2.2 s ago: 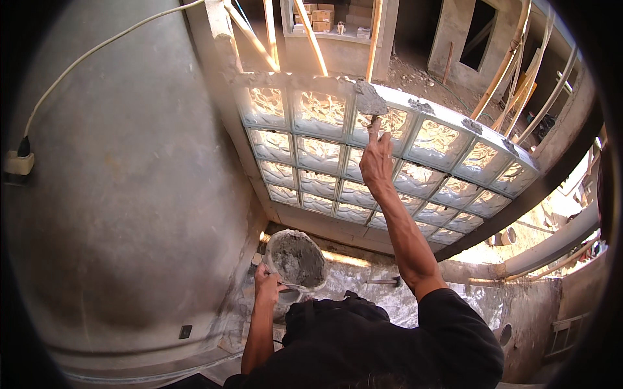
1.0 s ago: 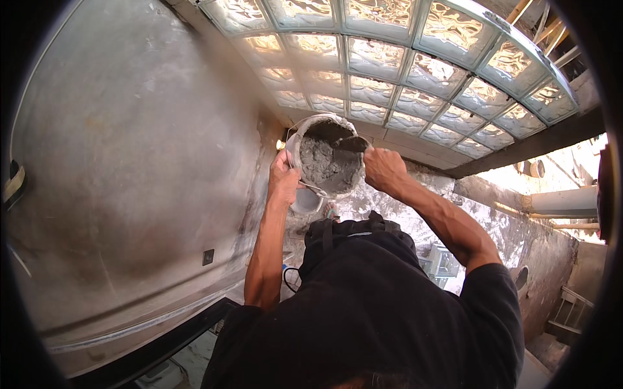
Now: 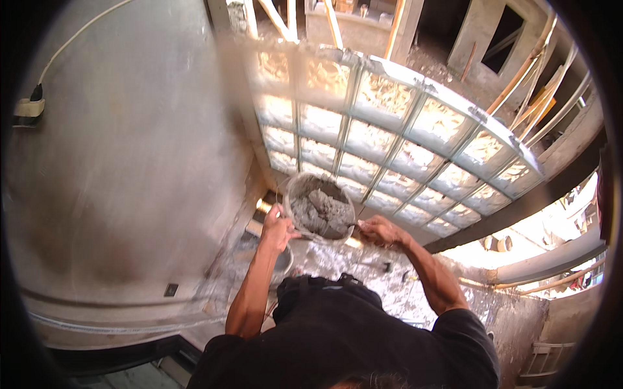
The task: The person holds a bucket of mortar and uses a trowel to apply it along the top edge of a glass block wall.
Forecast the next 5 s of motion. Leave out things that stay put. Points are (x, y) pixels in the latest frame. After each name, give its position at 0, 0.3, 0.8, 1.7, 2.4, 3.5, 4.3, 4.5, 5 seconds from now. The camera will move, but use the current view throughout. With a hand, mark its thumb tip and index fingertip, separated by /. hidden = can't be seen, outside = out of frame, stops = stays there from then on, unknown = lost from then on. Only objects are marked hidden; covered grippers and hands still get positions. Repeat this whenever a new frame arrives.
gray mortar bucket: (319, 207) (321, 204) (306, 210) (307, 216) (300, 212) (307, 216) (330, 213) (329, 217) (314, 226)
pointed masonry trowel: (341, 218) (356, 166) (396, 74) (395, 90) (347, 88) (318, 243) (385, 150) (422, 99) (411, 93)
left hand: (291, 221)/(285, 214) (291, 218)/(286, 210) (280, 227)/(277, 217) (283, 228)/(280, 220) (278, 225)/(276, 214) (278, 232)/(279, 217) (300, 227)/(296, 217) (301, 232)/(297, 222) (289, 238)/(287, 229)
right hand: (361, 221)/(369, 239) (379, 184)/(372, 198) (394, 114)/(404, 90) (386, 124)/(395, 106) (340, 118)/(342, 115) (330, 245)/(336, 258) (402, 177)/(385, 180) (416, 134)/(415, 126) (402, 137)/(419, 111)

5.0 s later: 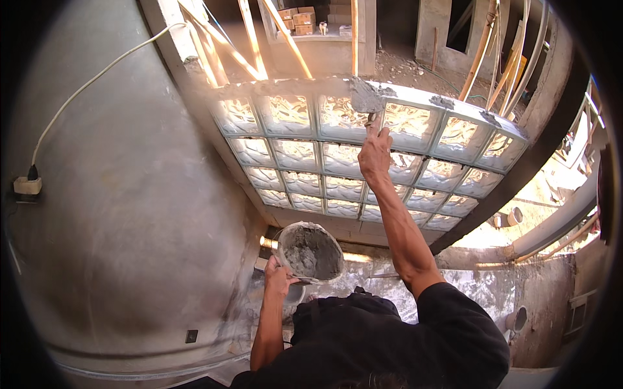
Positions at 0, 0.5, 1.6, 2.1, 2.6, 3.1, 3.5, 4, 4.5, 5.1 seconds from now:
gray mortar bucket: (310, 253) (314, 244) (325, 261) (328, 244) (325, 245) (323, 239) (316, 253) (314, 261) stops
pointed masonry trowel: (369, 103) (369, 136) (334, 283) (348, 256) (345, 249) (367, 172) (399, 105) (393, 109) (401, 125) (346, 123)
left hand: (289, 269)/(284, 261) (291, 260)/(287, 251) (298, 276)/(301, 263) (300, 266)/(295, 256) (296, 261)/(292, 251) (296, 255)/(292, 248) (294, 269)/(291, 256) (292, 276)/(292, 264) stops
right hand: (372, 148)/(382, 118) (374, 169)/(378, 158) (340, 281)/(355, 292) (363, 261)/(371, 274) (357, 257)/(360, 278) (387, 201)/(372, 211) (395, 136)/(403, 123) (392, 146)/(401, 125) (399, 165)/(404, 149) (345, 153)/(346, 152)

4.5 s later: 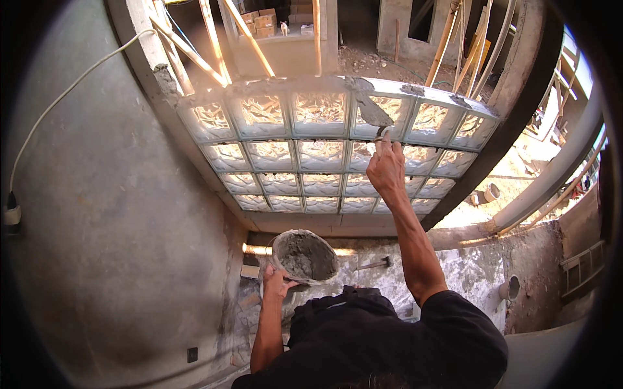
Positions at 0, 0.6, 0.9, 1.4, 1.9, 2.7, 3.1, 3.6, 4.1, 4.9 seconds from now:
gray mortar bucket: (305, 257) (306, 260) (296, 254) (289, 243) (275, 243) (315, 223) (320, 218) (319, 228) (308, 240) (305, 241)
pointed masonry trowel: (377, 116) (323, 118) (309, 175) (314, 239) (291, 265) (338, 236) (349, 210) (400, 94) (387, 104) (375, 193)
left hand: (286, 273)/(283, 261) (285, 275)/(283, 264) (277, 271)/(274, 261) (264, 265)/(266, 254) (251, 267)/(246, 255) (292, 247)/(284, 238) (295, 242)/(287, 234) (293, 248)/(288, 241) (283, 260)/(281, 251) (282, 259)/(279, 252)
right hand: (379, 154)/(382, 138) (326, 147)/(326, 146) (327, 199)/(328, 210) (326, 252)/(331, 253) (310, 266)/(316, 281) (357, 232)/(367, 250) (371, 210)/(374, 233) (395, 126)/(396, 121) (383, 135)/(393, 119) (378, 221)/(383, 214)

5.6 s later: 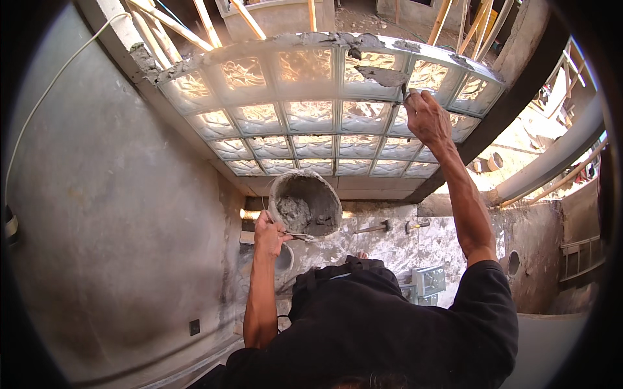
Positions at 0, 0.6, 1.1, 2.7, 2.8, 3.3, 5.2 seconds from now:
gray mortar bucket: (305, 204) (303, 210) (300, 209) (290, 208) (282, 200) (304, 186) (313, 199)
pointed masonry trowel: (390, 79) (397, 48) (417, 93) (299, 228) (296, 223) (340, 155) (355, 193)
left hand: (281, 225)/(274, 218) (283, 231)/(277, 223) (280, 229)/(273, 221) (267, 233)/(267, 214) (260, 228)/(256, 213) (273, 209)/(268, 200) (286, 216)/(285, 206)
right hand: (409, 105)/(412, 94) (407, 72)/(413, 75) (438, 94)/(425, 112) (307, 230)/(319, 240) (313, 222)/(321, 237) (371, 170)/(357, 185) (372, 215)/(379, 212)

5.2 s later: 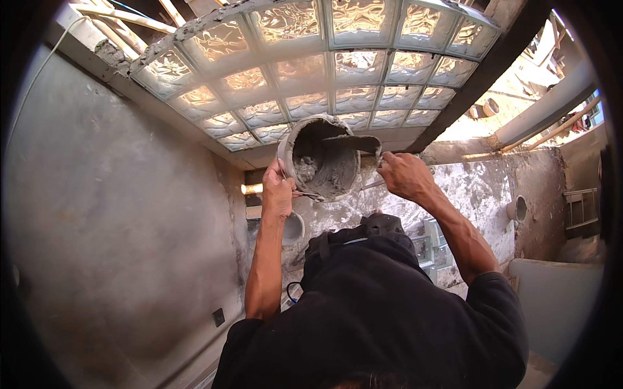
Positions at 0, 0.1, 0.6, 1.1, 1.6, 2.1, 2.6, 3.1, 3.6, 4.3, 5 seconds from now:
gray mortar bucket: (319, 158) (324, 156) (340, 156) (367, 138) (376, 121) (375, 134) (363, 149) (366, 154) (363, 149) (356, 153) (353, 139)
pointed masonry trowel: (363, 145) (352, 147) (352, 184) (394, 146) (399, 90) outside (414, 9) (435, 36) (406, 129) (365, 169) (391, 123)
left hand: (293, 181)/(291, 170) (295, 181)/(294, 167) (312, 190)/(311, 171) (346, 174)/(336, 163) (349, 148)/(341, 137) (344, 154)/(341, 148) (336, 173)/(332, 166) (336, 175)/(334, 167) (340, 174)/(338, 160) (327, 184)/(329, 165) (322, 166)/(317, 160)
right hand: (385, 166)/(391, 162) (364, 169)/(371, 166) (364, 186)/(375, 196) (413, 145)/(422, 160) (430, 110)/(426, 125) (426, 30)/(430, 10) (417, 46)/(423, 23) (439, 76)/(443, 52) (425, 155)/(425, 144) (382, 176)/(391, 175) (422, 137)/(414, 151)

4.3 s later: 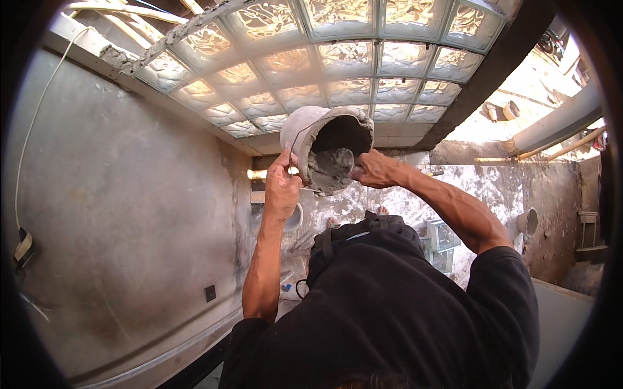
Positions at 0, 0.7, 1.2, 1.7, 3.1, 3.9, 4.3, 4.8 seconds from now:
gray mortar bucket: (327, 150) (329, 134) (333, 149) (326, 148) (322, 149) (343, 127) (340, 145) (331, 154)
pointed masonry trowel: (341, 165) (362, 120) outside (433, 12) (327, 174) (369, 121) (452, 5) (443, 6)
left hand: (296, 178)/(297, 161) (296, 161)/(290, 155) (303, 171)/(299, 163) (299, 172)/(294, 162) (291, 177)/(292, 159) (312, 152)/(305, 141) (310, 164)/(305, 156) (302, 174)/(298, 165)
right hand: (356, 174)/(369, 173) (396, 135)/(386, 150) (431, 27)/(441, 10) (442, 56)/(447, 28) (338, 180)/(349, 186) (398, 127)/(394, 151) (448, 36)/(447, 29) (435, 39)/(450, 22)

